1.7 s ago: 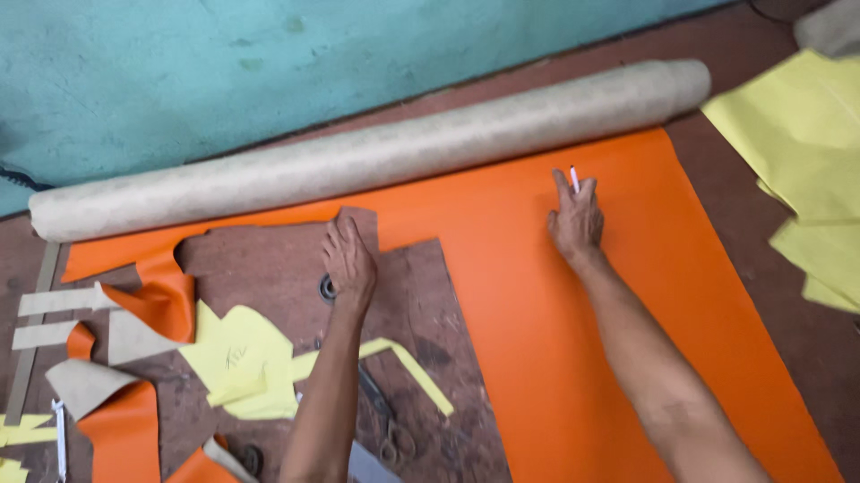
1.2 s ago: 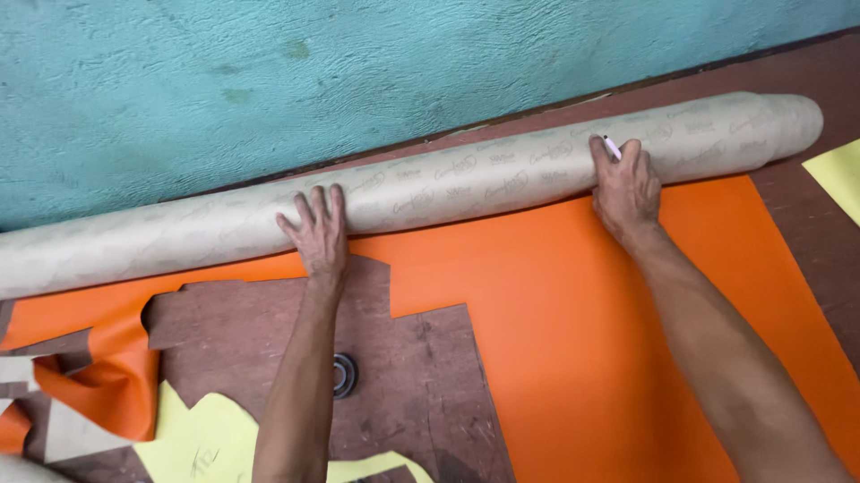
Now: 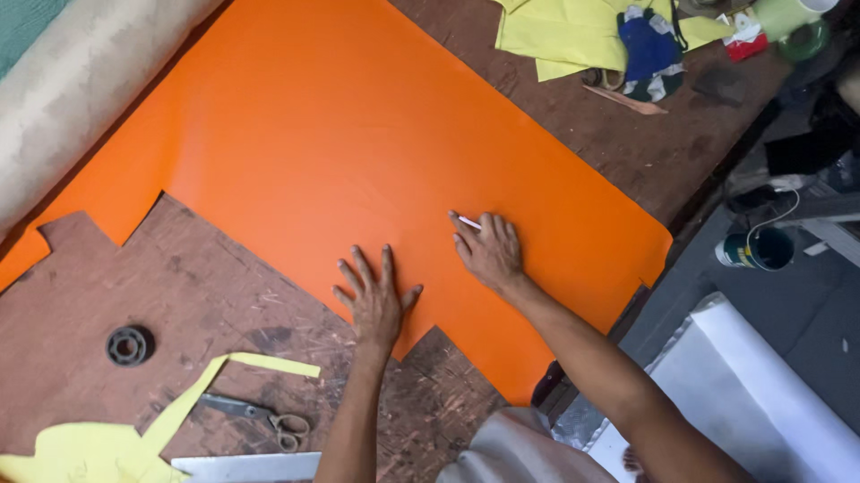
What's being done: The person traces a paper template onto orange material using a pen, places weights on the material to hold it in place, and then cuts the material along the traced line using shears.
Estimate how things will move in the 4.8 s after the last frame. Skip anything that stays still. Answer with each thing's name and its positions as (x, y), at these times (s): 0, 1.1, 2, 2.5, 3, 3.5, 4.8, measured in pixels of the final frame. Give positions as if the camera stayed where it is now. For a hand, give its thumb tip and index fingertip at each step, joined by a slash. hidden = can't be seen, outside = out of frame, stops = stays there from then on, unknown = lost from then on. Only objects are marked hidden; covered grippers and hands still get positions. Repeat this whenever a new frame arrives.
pink-white pen: (468, 221) (491, 197) outside (201, 15) (413, 197) (363, 299) hidden
partly unrolled roll of orange leatherette: (390, 174) (228, 138) (72, 91) (87, 143) (151, 231) (313, 279) (313, 279)
long curved beige-backed orange template piece: outside outside outside outside outside outside (304, 347)
left hand: (421, 289)/(383, 248) (85, 137)/(38, 100) outside (6, 266)/outside (335, 309)/(303, 284) outside (29, 422)/(68, 361)
right hand: (457, 239)/(454, 213) (467, 205)/(472, 189) (201, 33)/(160, 6) (215, 53)/(193, 10) (389, 198)/(384, 182) (361, 320)/(346, 310) (390, 373)/(359, 330)

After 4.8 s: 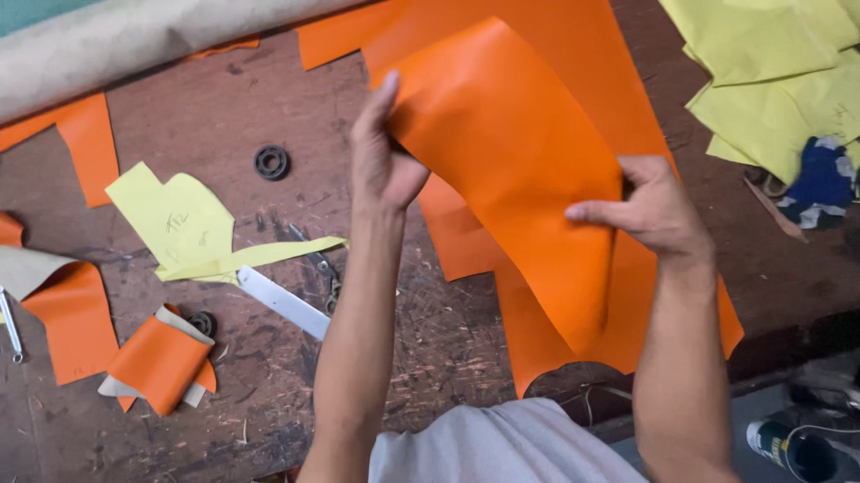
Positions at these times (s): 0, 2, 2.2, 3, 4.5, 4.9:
pink-white pen: hidden hidden hidden (586, 288) (584, 306) (583, 296)
long curved beige-backed orange template piece: (517, 168) (746, 273) (753, 173) (481, 201) (454, 197) (456, 199)
left hand: (389, 88)/(416, 72) (781, 247)/(785, 219) (803, 88)/(800, 91) (439, 140)/(406, 114) (424, 133)/(394, 113) (425, 126)/(397, 103)
right hand: (572, 212)/(570, 175) (667, 245)/(653, 235) (634, 271)/(623, 251) (564, 308)/(574, 294) (550, 324)/(564, 309) (555, 323)/(571, 309)

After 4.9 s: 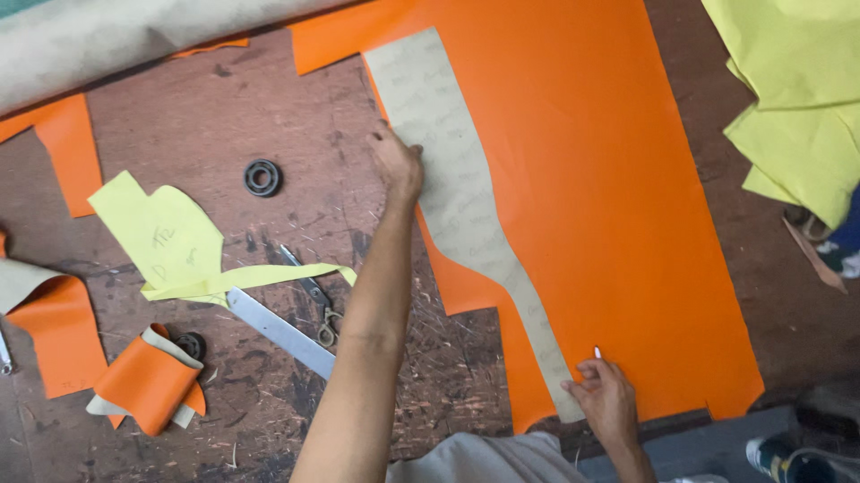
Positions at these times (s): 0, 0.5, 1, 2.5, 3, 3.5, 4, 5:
pink-white pen: (598, 354) (571, 347) (638, 316) (625, 341) (625, 335) (618, 333) (576, 341) (566, 346)
long curved beige-backed orange template piece: (461, 208) (470, 201) (456, 200) (472, 215) (479, 221) (465, 212) (470, 212) (471, 221)
left hand: (420, 148)/(385, 121) (483, 160)/(462, 119) (488, 263)/(476, 255) (531, 299)/(520, 254) (568, 362)/(573, 308) (561, 364)/(565, 311) (516, 280)/(501, 236) (493, 213)/(474, 174)
right hand: (563, 384)/(583, 368) (542, 367)/(548, 331) (603, 328)/(618, 307) (604, 352)/(607, 327) (602, 345)/(606, 319) (597, 345)/(600, 319) (556, 355)/(555, 330) (548, 360)/(546, 335)

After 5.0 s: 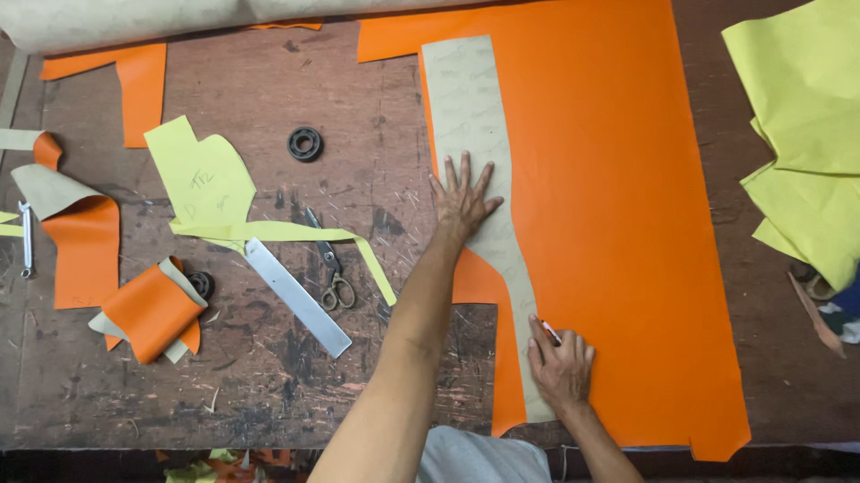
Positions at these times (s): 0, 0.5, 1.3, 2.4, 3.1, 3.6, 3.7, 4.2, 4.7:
pink-white pen: (551, 331) (552, 329) (617, 332) (781, 358) (710, 346) (625, 360) stops
partly unrolled roll of orange leatherette: (598, 208) (598, 208) (598, 208) (610, 243) (603, 219) stops
left hand: (502, 199)/(491, 162) (501, 198)/(487, 159) (504, 330)/(489, 311) (523, 370)/(507, 359) (531, 369)/(534, 341) (529, 278)/(525, 237) (526, 259)/(520, 218) (517, 245)/(511, 206) (518, 241)/(512, 201)
right hand: (531, 343)/(533, 317) (532, 343)/(533, 316) (592, 339)/(607, 322) (727, 355)/(739, 362) (667, 352)/(676, 353) (596, 365)/(605, 342) (596, 367)/(605, 344) (593, 368)/(602, 345) (593, 360)/(602, 338)

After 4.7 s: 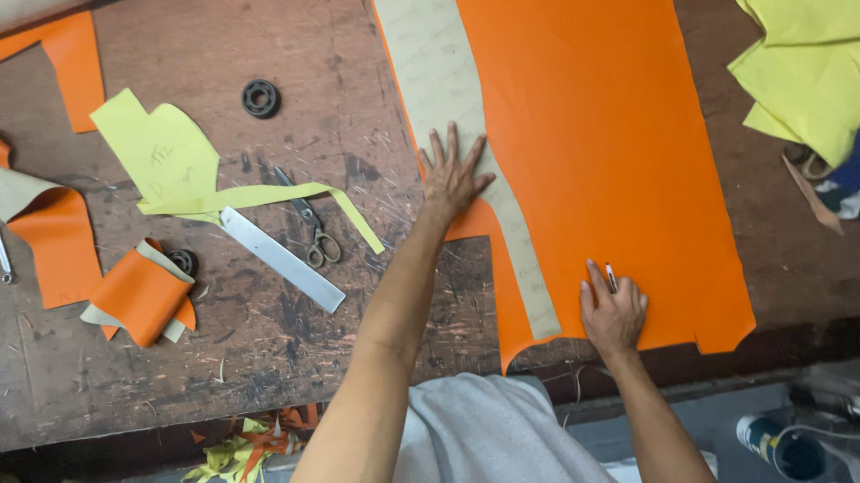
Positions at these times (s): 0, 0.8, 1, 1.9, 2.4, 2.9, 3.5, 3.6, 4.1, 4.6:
pink-white pen: (611, 278) (610, 275) (613, 277) (531, 255) (304, 229) (300, 227) (175, 169) (266, 185) (617, 221) outside
long curved beige-backed orange template piece: (454, 134) (456, 145) (456, 150) (460, 156) (443, 132) stops
long curved beige-backed orange template piece: (51, 231) (51, 231) (51, 231) (51, 231) (51, 231) (87, 223) outside outside hidden hidden
left hand: (494, 176)/(483, 134) (536, 241)/(528, 191) (537, 245)/(527, 195) (482, 243)/(470, 213) (251, 219)/(250, 218) (120, 185)/(129, 201) outside/(11, 199) (49, 260)/(46, 252) (492, 332)/(506, 306) (791, 333)/(811, 268)
right hand: (584, 286)/(590, 262) (583, 285)/(589, 262) (585, 287)/(590, 263) (513, 277)/(511, 253) (304, 253)/(298, 236) (293, 252)/(291, 235) (149, 235)/(148, 161) (219, 211)/(213, 169) (816, 380)/(751, 220) outside

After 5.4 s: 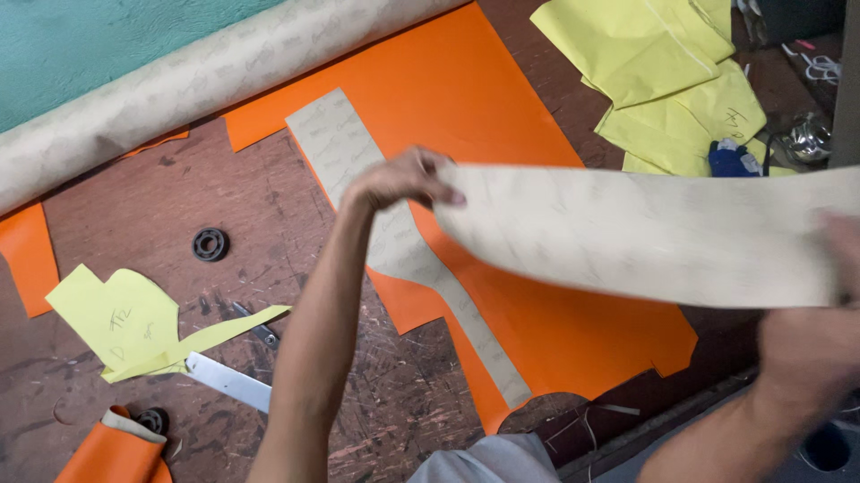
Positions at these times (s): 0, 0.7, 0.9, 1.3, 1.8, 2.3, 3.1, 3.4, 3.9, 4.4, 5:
pink-white pen: (621, 236) (565, 241) (579, 262) (567, 295) (569, 303) (569, 303) (580, 269) (578, 244) (529, 225) (524, 280) (518, 348)
long curved beige-backed orange template piece: (658, 235) (470, 172) (464, 168) (462, 166) (459, 160) (459, 161) (463, 162) (465, 168) (454, 156) (539, 186) (493, 215)
left hand: (458, 206)/(462, 190) (470, 206)/(448, 169) (467, 198)/(444, 158) (461, 186)/(443, 144) (454, 176)/(436, 134) (454, 177)/(437, 134) (503, 250)/(478, 233) (490, 251)/(485, 245) (504, 246)/(491, 237) (508, 278)/(518, 242) (425, 94)/(433, 80)

